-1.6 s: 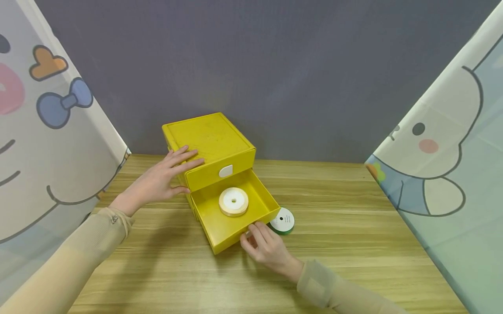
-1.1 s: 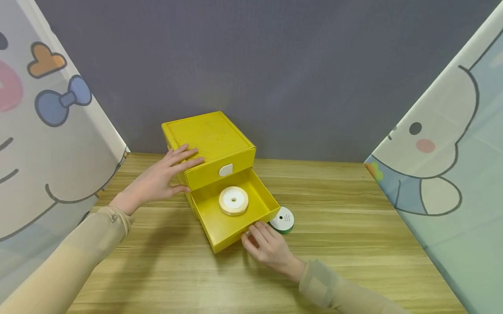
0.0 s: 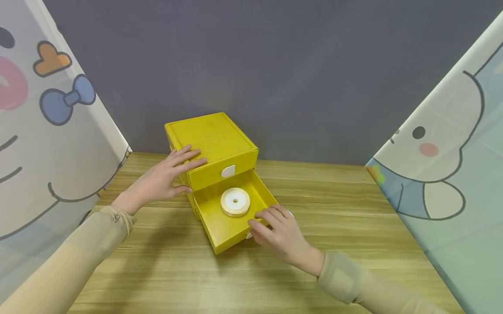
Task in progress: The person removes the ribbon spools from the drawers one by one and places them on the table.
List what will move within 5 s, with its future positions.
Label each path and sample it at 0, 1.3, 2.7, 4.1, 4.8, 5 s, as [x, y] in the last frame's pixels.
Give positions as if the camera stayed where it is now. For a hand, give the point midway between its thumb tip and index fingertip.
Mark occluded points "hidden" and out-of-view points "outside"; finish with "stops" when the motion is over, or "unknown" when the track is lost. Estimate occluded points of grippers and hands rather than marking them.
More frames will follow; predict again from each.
right hand: [250, 228] [225, 197] [220, 214] [223, 216] [232, 211] [237, 206]

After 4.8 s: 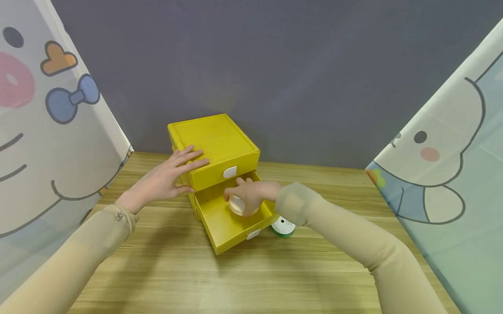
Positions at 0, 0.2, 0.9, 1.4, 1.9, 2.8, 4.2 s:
cream ribbon spool: [238, 204] [242, 199] [281, 189] [304, 196] [309, 204] [312, 219] [309, 226]
right hand: [233, 212] [237, 207] [278, 198] [301, 204] [308, 211] [309, 227] [305, 234]

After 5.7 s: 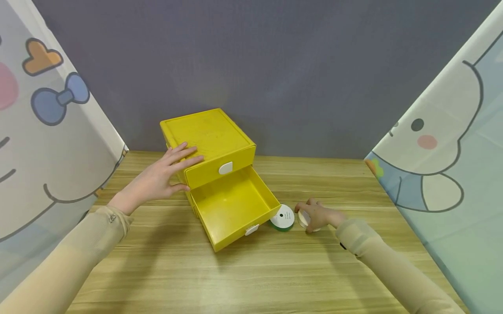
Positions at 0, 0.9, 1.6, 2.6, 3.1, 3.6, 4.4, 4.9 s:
right hand: [302, 228] [302, 226] [290, 237] [261, 251] [248, 249] [248, 239] [245, 235] [240, 224]

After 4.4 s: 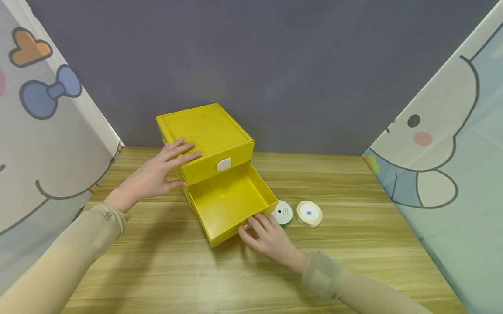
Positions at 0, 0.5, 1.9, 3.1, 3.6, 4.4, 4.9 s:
yellow plastic drawer: [230, 203] [228, 197] [222, 188] [221, 186] [220, 182] stops
right hand: [244, 232] [239, 221] [223, 191] [219, 187] [219, 185] [215, 188] [218, 192]

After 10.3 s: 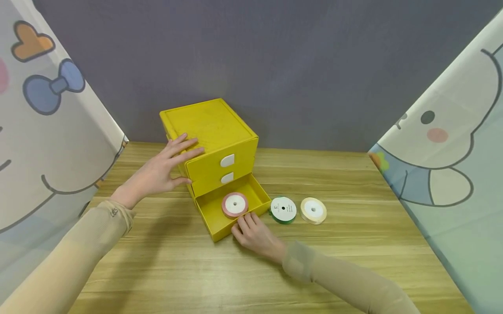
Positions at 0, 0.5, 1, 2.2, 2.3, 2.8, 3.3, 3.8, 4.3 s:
pink ribbon spool: [235, 205] [235, 205] [235, 205] [235, 205] [224, 208] [226, 210] [228, 209] [231, 208] [245, 199]
right hand: [237, 230] [238, 232] [235, 229] [218, 211] [219, 212] [219, 215] [223, 214] [223, 211] [238, 204]

